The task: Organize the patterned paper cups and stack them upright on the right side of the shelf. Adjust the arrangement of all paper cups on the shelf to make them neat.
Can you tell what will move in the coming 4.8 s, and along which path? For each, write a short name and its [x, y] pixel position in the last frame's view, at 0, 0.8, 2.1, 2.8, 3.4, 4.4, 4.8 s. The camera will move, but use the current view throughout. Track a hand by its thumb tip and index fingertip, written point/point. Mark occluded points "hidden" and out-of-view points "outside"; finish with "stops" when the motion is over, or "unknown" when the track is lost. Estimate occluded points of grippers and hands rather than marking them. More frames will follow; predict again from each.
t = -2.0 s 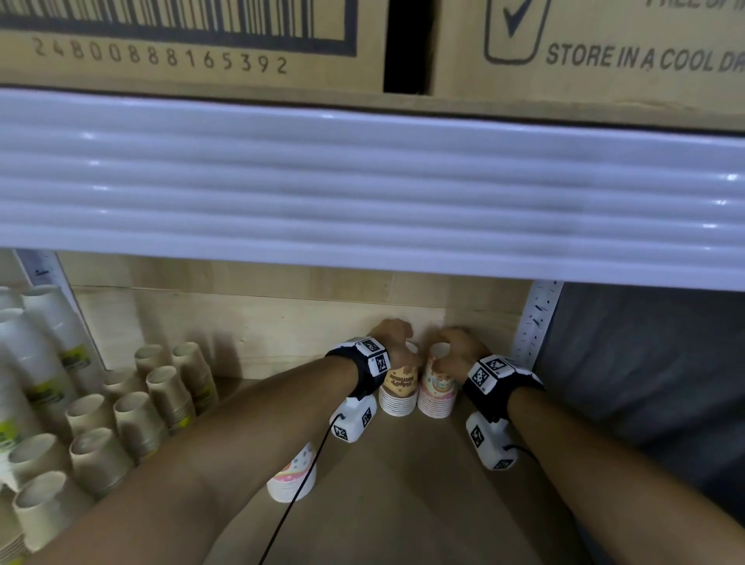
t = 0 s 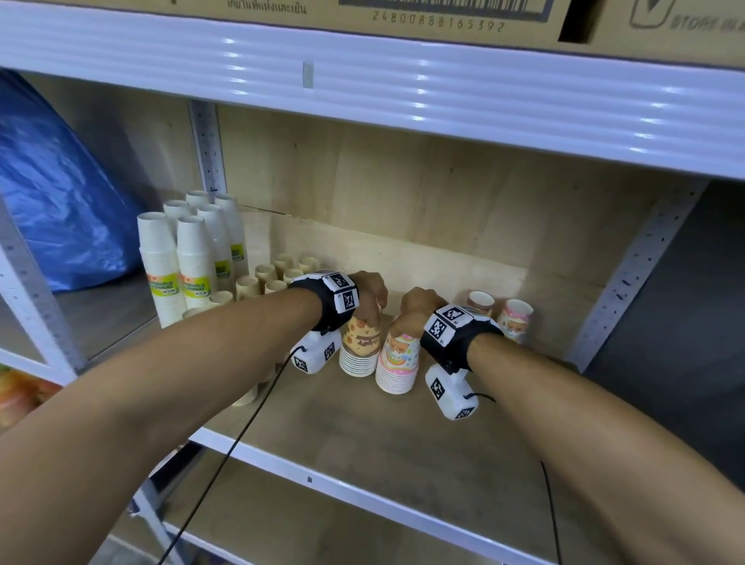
orange patterned cup stack: [361, 346] [472, 343] [474, 346] [450, 337] stops
pink patterned cup stack: [398, 361] [514, 357] [519, 350] [498, 354] stops
brown paper cup stack: hidden [202, 348] [202, 348] [202, 348] [202, 348] [193, 372] [257, 348]
brown paper cup stack: hidden [235, 345] [235, 345] [235, 345] [235, 345] [225, 379] [293, 357]
left hand: [372, 317]/[380, 302] [481, 319]/[484, 309] [489, 323]/[493, 306] [377, 273]/[373, 260] [222, 300]/[230, 291] [210, 329]/[222, 318] [271, 306]/[282, 298]
right hand: [393, 332]/[408, 323] [511, 337]/[513, 327] [514, 314]/[520, 323] [426, 268]/[435, 271] [242, 294]/[244, 288] [230, 335]/[235, 326] [297, 316]/[299, 306]

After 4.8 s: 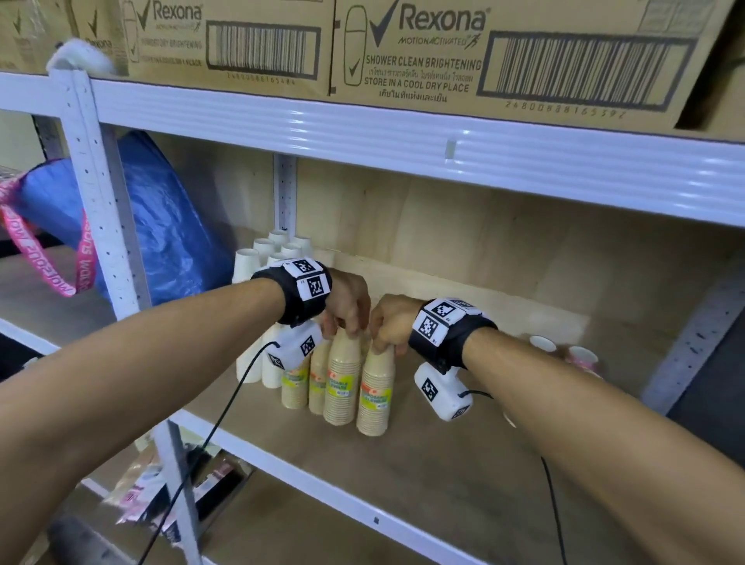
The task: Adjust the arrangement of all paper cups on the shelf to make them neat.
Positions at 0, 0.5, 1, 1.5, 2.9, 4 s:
brown paper cup stack: [342, 379] [410, 326] [419, 325] [417, 326] [419, 301] [419, 301]
brown paper cup stack: [376, 389] [442, 342] [443, 332] [438, 330] [437, 313] [437, 313]
brown paper cup stack: [296, 382] [296, 382] [296, 382] [296, 382] [296, 382] [312, 371]
brown paper cup stack: [318, 380] [318, 380] [318, 380] [318, 380] [318, 380] [343, 384]
left hand: [351, 339]/[359, 332] [416, 304]/[422, 296] [426, 302]/[432, 299] [432, 297]/[432, 298] [307, 321]/[315, 313] [330, 337]/[334, 329]
right hand: [374, 351]/[376, 340] [448, 317]/[454, 304] [454, 309]/[454, 306] [446, 302]/[447, 307] [308, 319]/[324, 318] [352, 353]/[352, 343]

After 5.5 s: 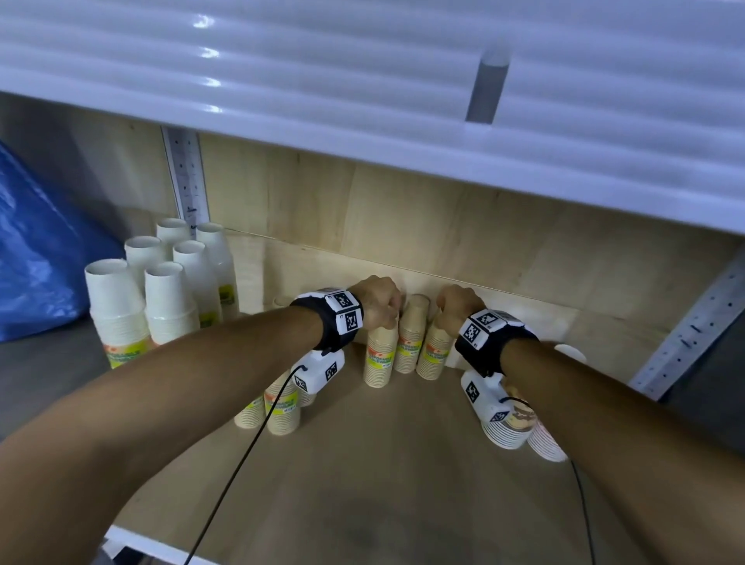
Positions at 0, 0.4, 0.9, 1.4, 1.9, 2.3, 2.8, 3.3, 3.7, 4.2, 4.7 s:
brown paper cup stack: [380, 354] [379, 355] [372, 376] stops
brown paper cup stack: [434, 350] [434, 351] [412, 384] stops
brown paper cup stack: [249, 412] [249, 412] [249, 412] [249, 412] [213, 419] [209, 426] [224, 443] [336, 435] [409, 397] [424, 376] [422, 376]
brown paper cup stack: [283, 408] [283, 408] [283, 408] [283, 408] [267, 411] [265, 414] [289, 426] [389, 416] [444, 395] [442, 376] [440, 375]
left hand: [393, 322]/[390, 316] [397, 322]/[396, 307] [369, 292]/[367, 270] [280, 308]/[283, 289] [255, 351]/[253, 338] [252, 357]/[253, 346] [277, 351]/[280, 341] [369, 341]/[379, 323] [419, 338]/[422, 325] [428, 323]/[429, 315] [429, 316]/[427, 316]
right hand: [438, 312]/[443, 307] [443, 309]/[444, 299] [399, 285]/[401, 266] [290, 325]/[293, 314] [261, 365]/[268, 350] [266, 372]/[275, 358] [291, 376]/[300, 365] [386, 370]/[396, 353] [446, 358]/[453, 349] [447, 342]/[450, 334] [435, 337]/[438, 334]

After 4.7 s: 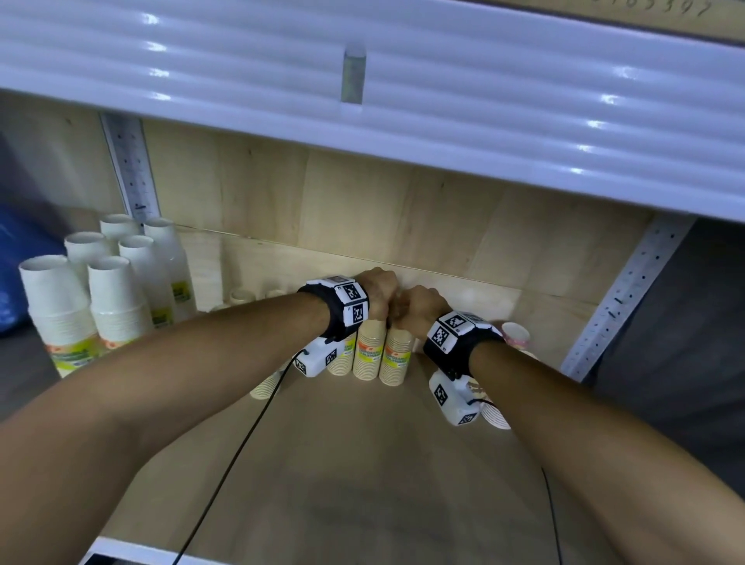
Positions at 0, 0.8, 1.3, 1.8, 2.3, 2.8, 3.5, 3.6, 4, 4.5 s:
brown paper cup stack: [368, 348] [292, 380] [292, 380] [292, 380] [292, 380] hidden hidden hidden hidden hidden
brown paper cup stack: [396, 355] [398, 338] [399, 327] [399, 327] [399, 327] hidden hidden hidden hidden hidden
brown paper cup stack: [210, 388] [210, 388] [210, 388] [204, 376] [234, 376] [310, 373] [327, 370] [327, 371] [327, 377] [327, 377]
brown paper cup stack: [264, 386] [264, 386] [264, 386] [242, 378] [269, 385] [345, 384] [357, 381] [356, 382] [345, 392] [345, 392]
left hand: [385, 302]/[384, 302] [294, 273]/[293, 255] [238, 311]/[229, 301] [232, 320]/[231, 310] [258, 325]/[262, 309] [329, 332]/[332, 315] [344, 338]/[348, 320] [345, 334]/[349, 317] [324, 304]/[324, 282] [258, 292]/[262, 268]
right hand: [391, 321]/[394, 319] [326, 282]/[331, 274] [237, 308]/[257, 305] [237, 336]/[248, 328] [277, 345]/[284, 329] [345, 338]/[356, 324] [360, 341]/[366, 330] [361, 341]/[368, 329] [342, 297]/[352, 292] [275, 296]/[286, 275]

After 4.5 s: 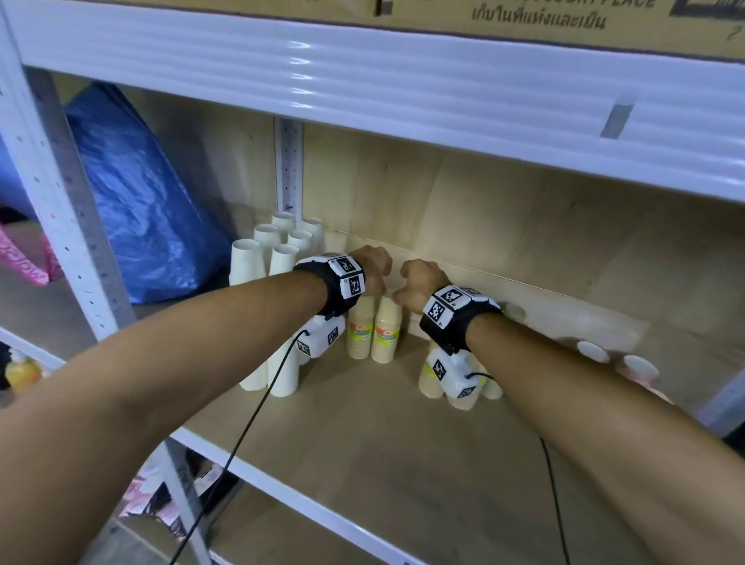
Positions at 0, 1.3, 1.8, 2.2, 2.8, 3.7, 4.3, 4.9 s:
brown paper cup stack: [361, 327] [374, 356] [443, 392] [451, 393] [463, 395] [464, 401] stops
brown paper cup stack: [387, 330] [405, 368] [485, 411] [511, 401] [503, 390] [497, 398] stops
tall white cup stack: [248, 309] [248, 309] [248, 309] [248, 309] [248, 309] [248, 309] [248, 309] [224, 340]
tall white cup stack: [283, 315] [283, 315] [283, 315] [283, 315] [283, 315] [283, 315] [283, 315] [250, 348]
left hand: [383, 288]/[386, 267] [391, 322]/[398, 316] [467, 365]/[467, 348] unknown
right hand: [396, 293]/[405, 276] [409, 334]/[413, 323] [486, 371]/[488, 355] [519, 368]/[520, 351] [512, 353]/[515, 348] [399, 268]/[397, 246] [253, 258]/[266, 246] [282, 267]/[288, 249]

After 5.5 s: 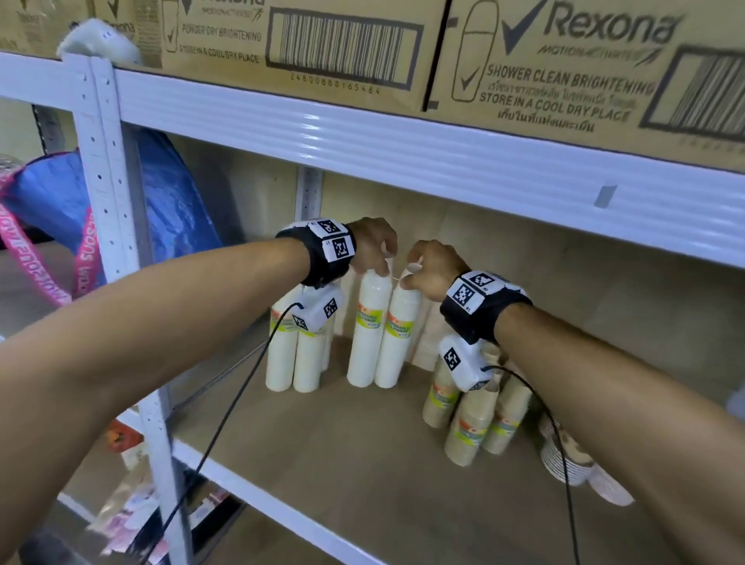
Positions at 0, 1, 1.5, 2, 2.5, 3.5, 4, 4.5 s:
tall white cup stack: [368, 326] [394, 308] [392, 308] [392, 308] [392, 308] [392, 308] hidden hidden
tall white cup stack: [397, 331] [417, 315] [415, 315] [415, 315] [415, 315] [415, 315] hidden hidden
tall white cup stack: [282, 344] [282, 344] [282, 344] [282, 344] [284, 332] [342, 328] [381, 318] [385, 320]
tall white cup stack: [309, 353] [309, 353] [309, 353] [309, 353] [311, 334] [370, 334] [406, 328] [409, 329]
left hand: [386, 272]/[393, 257] [405, 258]/[406, 255] [405, 240]/[405, 230] [339, 221]/[336, 215] [299, 271]/[305, 259] [361, 274]/[369, 263] [396, 273]/[408, 261] [399, 278]/[410, 267]
right hand: [404, 281]/[410, 265] [429, 266]/[434, 266] [424, 252]/[430, 251] [333, 245]/[343, 237] [304, 276]/[306, 264] [366, 279]/[379, 269] [408, 285]/[418, 273] [413, 288]/[419, 276]

